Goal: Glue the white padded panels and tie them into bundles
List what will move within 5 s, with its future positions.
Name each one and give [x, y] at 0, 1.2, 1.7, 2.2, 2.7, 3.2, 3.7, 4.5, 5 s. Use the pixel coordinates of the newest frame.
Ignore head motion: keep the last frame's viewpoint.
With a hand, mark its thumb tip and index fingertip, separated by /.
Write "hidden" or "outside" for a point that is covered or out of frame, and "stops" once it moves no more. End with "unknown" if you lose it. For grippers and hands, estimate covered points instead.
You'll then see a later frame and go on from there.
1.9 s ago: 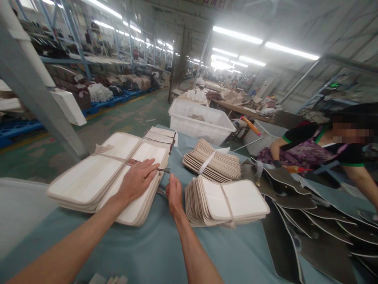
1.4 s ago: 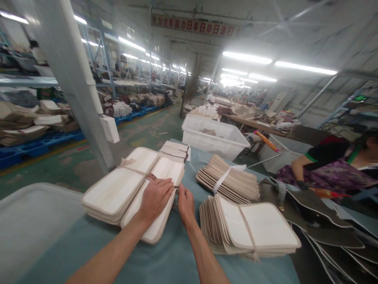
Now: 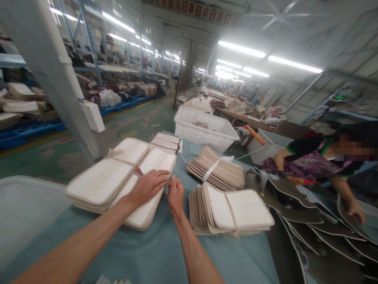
maroon and white fabric strip: [168, 181] [164, 180] [166, 181] [165, 180] [165, 181] [166, 180] [161, 181] stops
left hand: [166, 181]/[171, 181] [166, 183]/[166, 188] [166, 185]/[168, 187] [164, 177]/[166, 185] [164, 178]/[163, 186] [163, 178]/[161, 184] [161, 176]/[155, 187] [160, 177]/[157, 185] [159, 177]/[159, 182]
right hand: [174, 176]/[170, 187] [166, 170]/[166, 184] unknown

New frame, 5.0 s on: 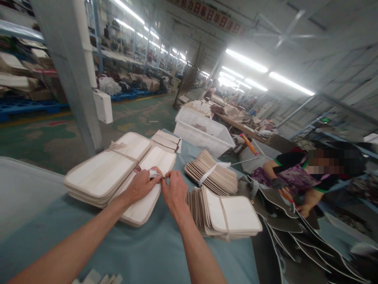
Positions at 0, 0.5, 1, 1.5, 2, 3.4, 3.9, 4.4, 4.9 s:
right hand: [164, 179]/[165, 177] [167, 183]/[167, 175] [163, 181]/[162, 178] [175, 172]/[174, 179] [164, 173]/[166, 187] [170, 173]/[169, 182] [173, 176]/[169, 184] [174, 176]/[173, 185] [170, 178]/[171, 186]

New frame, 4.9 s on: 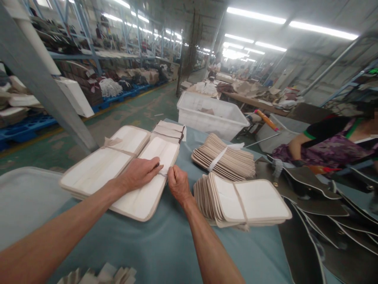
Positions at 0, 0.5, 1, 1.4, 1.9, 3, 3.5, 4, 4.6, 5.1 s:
maroon and white fabric strip: [163, 174] [161, 175] [160, 174] [160, 175] [158, 175] [160, 175] [157, 174] [161, 170] [154, 169] [151, 169]
left hand: [161, 167]/[154, 171] [158, 168]/[152, 171] [157, 167]/[149, 171] [155, 167]/[150, 170] [152, 168]/[150, 171] [153, 166]/[151, 169] [151, 161]/[152, 173] [157, 156]/[160, 168] [153, 154]/[156, 169] [151, 154]/[150, 168]
right hand: [171, 168]/[172, 177] [169, 170]/[169, 178] [168, 172]/[168, 179] [168, 172]/[168, 179] [166, 171]/[166, 178] [166, 173]/[168, 179] [165, 173]/[167, 178] [166, 172]/[169, 178] [158, 169]/[163, 173] [153, 173]/[155, 170]

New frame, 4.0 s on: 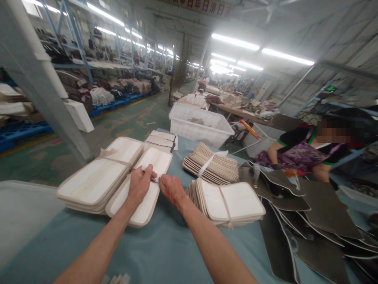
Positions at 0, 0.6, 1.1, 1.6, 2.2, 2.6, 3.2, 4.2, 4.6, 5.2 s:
maroon and white fabric strip: [155, 178] [149, 177] [146, 177] [151, 175] [157, 174] [158, 176] [161, 177] [160, 178] stops
left hand: [152, 165]/[155, 176] [148, 164]/[151, 177] [146, 164]/[145, 176] [147, 162]/[150, 171] [157, 178]/[159, 177] [159, 178]/[157, 178] [160, 181]/[163, 180] [160, 180]/[157, 187] stops
right hand: [160, 180]/[162, 185] [152, 177]/[157, 180] [148, 181]/[149, 178] [154, 177]/[156, 182] [159, 171]/[161, 181] unknown

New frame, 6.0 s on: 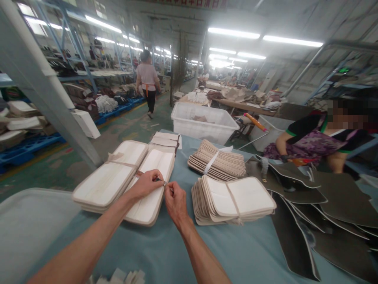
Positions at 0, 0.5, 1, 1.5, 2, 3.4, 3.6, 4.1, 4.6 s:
right hand: [167, 185]/[165, 191] [166, 182]/[163, 181] [166, 181]/[166, 182] [166, 182]/[167, 182] [167, 181]/[166, 181] [166, 180]/[166, 181] [165, 180]/[166, 180] [166, 179]/[164, 178] [166, 180]/[165, 181]

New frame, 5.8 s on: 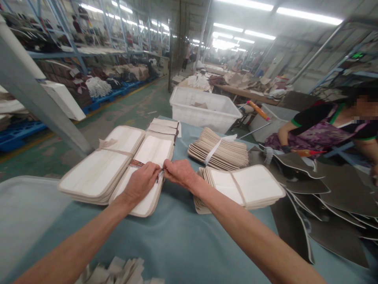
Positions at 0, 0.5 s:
left hand: [158, 170]/[158, 174] [157, 174]/[154, 180]

